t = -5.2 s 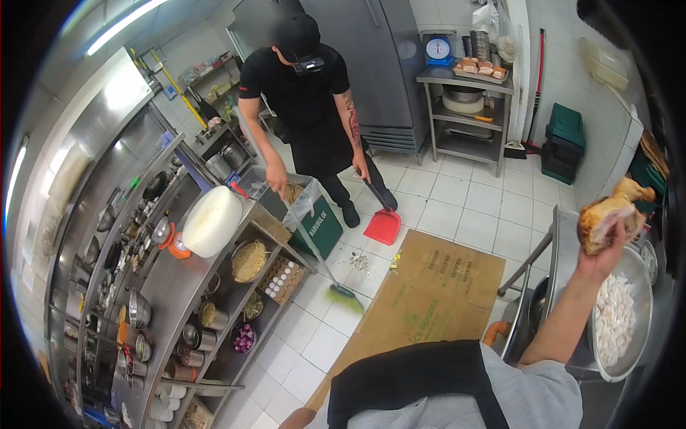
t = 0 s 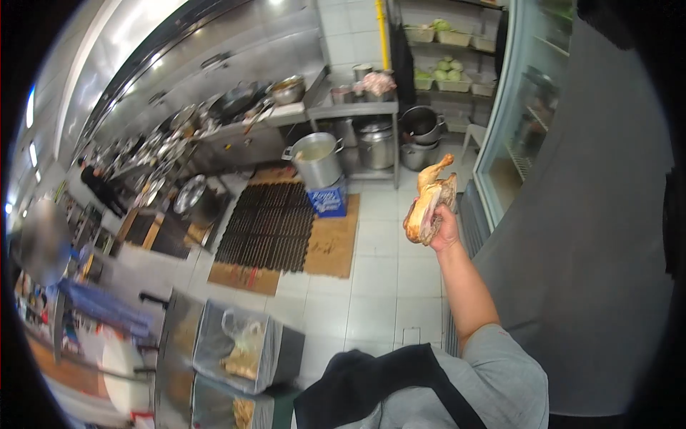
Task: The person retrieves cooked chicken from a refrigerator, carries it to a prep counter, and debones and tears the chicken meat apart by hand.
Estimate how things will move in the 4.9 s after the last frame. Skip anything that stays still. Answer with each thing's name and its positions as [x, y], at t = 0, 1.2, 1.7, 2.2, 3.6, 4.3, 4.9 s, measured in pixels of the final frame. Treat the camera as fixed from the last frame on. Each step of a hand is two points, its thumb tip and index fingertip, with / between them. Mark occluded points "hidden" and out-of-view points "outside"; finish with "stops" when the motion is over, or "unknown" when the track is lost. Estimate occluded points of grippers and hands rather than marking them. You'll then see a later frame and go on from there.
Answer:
roasted chicken half: [429, 204] [580, 84] [606, 70] [603, 64] [563, 96] [603, 124] [587, 103]
roasted chicken half: hidden hidden hidden [371, 126] hidden [402, 94] [434, 95]
glass refrigerator door: [525, 118] [525, 118] [525, 118] [513, 56] [460, 42] [459, 47] [462, 63]
right hand: [436, 208]/[421, 193] [578, 77]/[593, 80] [604, 58]/[601, 57] [598, 56]/[598, 58] [572, 87]/[574, 88] [609, 121]/[610, 114] [457, 185]/[458, 180]

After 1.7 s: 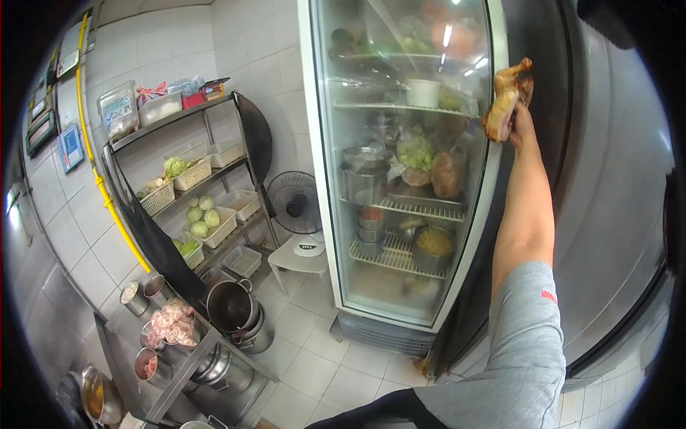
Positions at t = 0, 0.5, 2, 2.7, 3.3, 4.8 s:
roasted chicken half: [506, 102] [507, 99] [435, 160] [438, 142] [441, 142] hidden
roasted chicken half: hidden [242, 398] hidden [225, 325] [266, 293] [493, 377]
glass refrigerator door: [402, 172] [405, 163] [235, 184] [223, 191] [268, 219] [514, 278]
right hand: [509, 92]/[501, 92] [510, 96]/[502, 95] [451, 144]/[450, 143] [446, 134]/[441, 127] [404, 353]/[396, 348] outside

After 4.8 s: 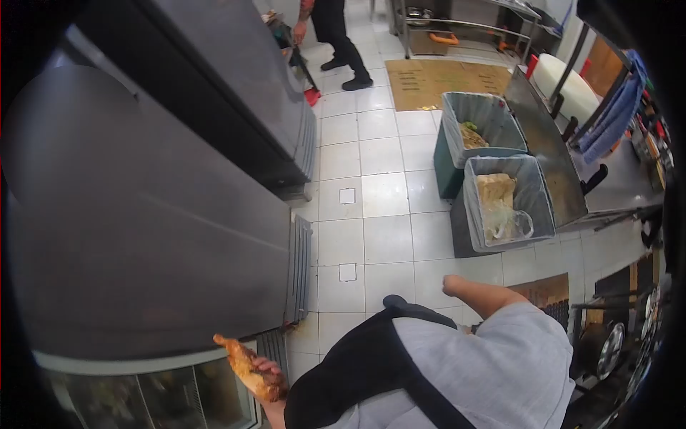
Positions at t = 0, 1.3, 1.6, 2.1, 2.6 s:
roasted chicken half: [251, 369] [328, 77] [345, 38] [380, 4] outside
left hand: [235, 361]/[246, 349] [325, 71]/[332, 73] [342, 34]/[349, 36] [378, 3]/[384, 4] outside
right hand: [443, 288]/[445, 287] [446, 151]/[447, 153] [438, 71]/[438, 73] [457, 63]/[458, 66] [470, 36]/[470, 38]

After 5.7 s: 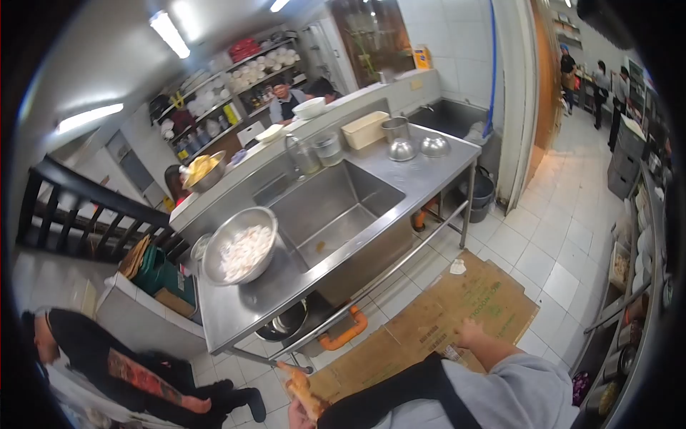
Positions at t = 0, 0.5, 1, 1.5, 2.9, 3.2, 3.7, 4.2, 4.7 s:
roasted chicken half: hidden [442, 247] [517, 180] [552, 153] [573, 126] hidden hidden hidden [582, 107]
right hand: [457, 344]/[459, 331] [546, 317]/[548, 310] [549, 333]/[553, 331] [583, 255]/[585, 252] [606, 170]/[606, 171] [613, 175]/[613, 177] [605, 147]/[604, 148] [608, 148]/[609, 149] [600, 124]/[600, 125]

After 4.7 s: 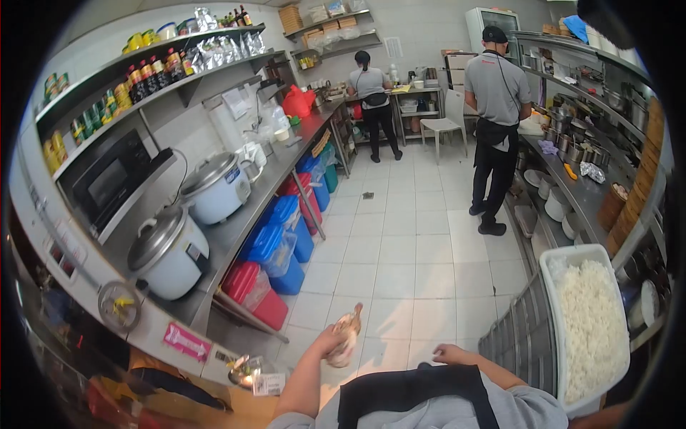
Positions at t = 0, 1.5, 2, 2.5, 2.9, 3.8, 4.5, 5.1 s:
roasted chicken half: [344, 338] [484, 145] [464, 133] [447, 131] [452, 130] [448, 133] [452, 124] [462, 128]
left hand: [346, 334]/[347, 327] [482, 143]/[483, 145] [460, 128]/[465, 133] [442, 126]/[454, 132] [447, 125]/[457, 131] [440, 126]/[450, 132] [444, 119]/[458, 128] [456, 123]/[463, 129]
right hand: [434, 359]/[436, 350] [489, 148]/[491, 146] [470, 135]/[469, 135] [451, 132]/[451, 129] [456, 130]/[456, 127] [455, 133]/[454, 131] [463, 131]/[459, 119] [468, 135]/[480, 126]

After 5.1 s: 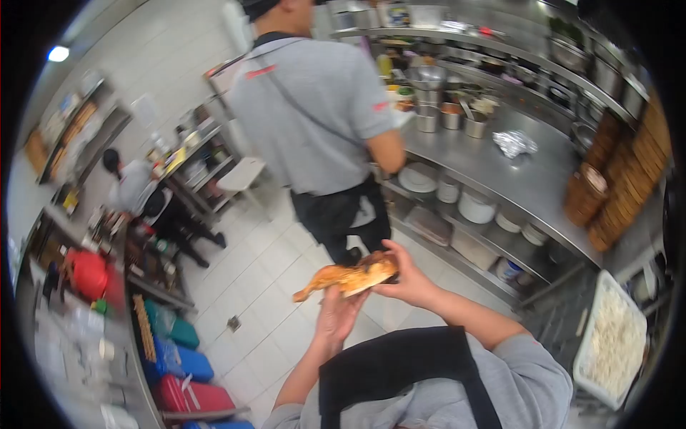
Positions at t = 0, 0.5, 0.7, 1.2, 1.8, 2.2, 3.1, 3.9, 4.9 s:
roasted chicken half: [349, 277] [331, 297] [320, 300] [310, 288] [300, 281] [290, 252] [333, 141] [309, 129] [351, 107]
small chicken bone: hidden hidden hidden hidden [355, 243] [387, 235] hidden hidden hidden
left hand: [335, 285]/[345, 269] [327, 303]/[325, 288] [305, 306]/[309, 289] [297, 300]/[309, 279] [280, 299]/[292, 272] [269, 264]/[283, 245] [316, 142]/[327, 137] [299, 129]/[307, 128] [349, 106]/[351, 110]
right hand: [375, 287]/[383, 241] [346, 281]/[350, 251] [347, 266]/[329, 269] [348, 276]/[339, 269] [355, 249]/[350, 249] [387, 230]/[384, 233] [415, 56]/[419, 55] [335, 116]/[334, 118] [356, 106]/[365, 105]

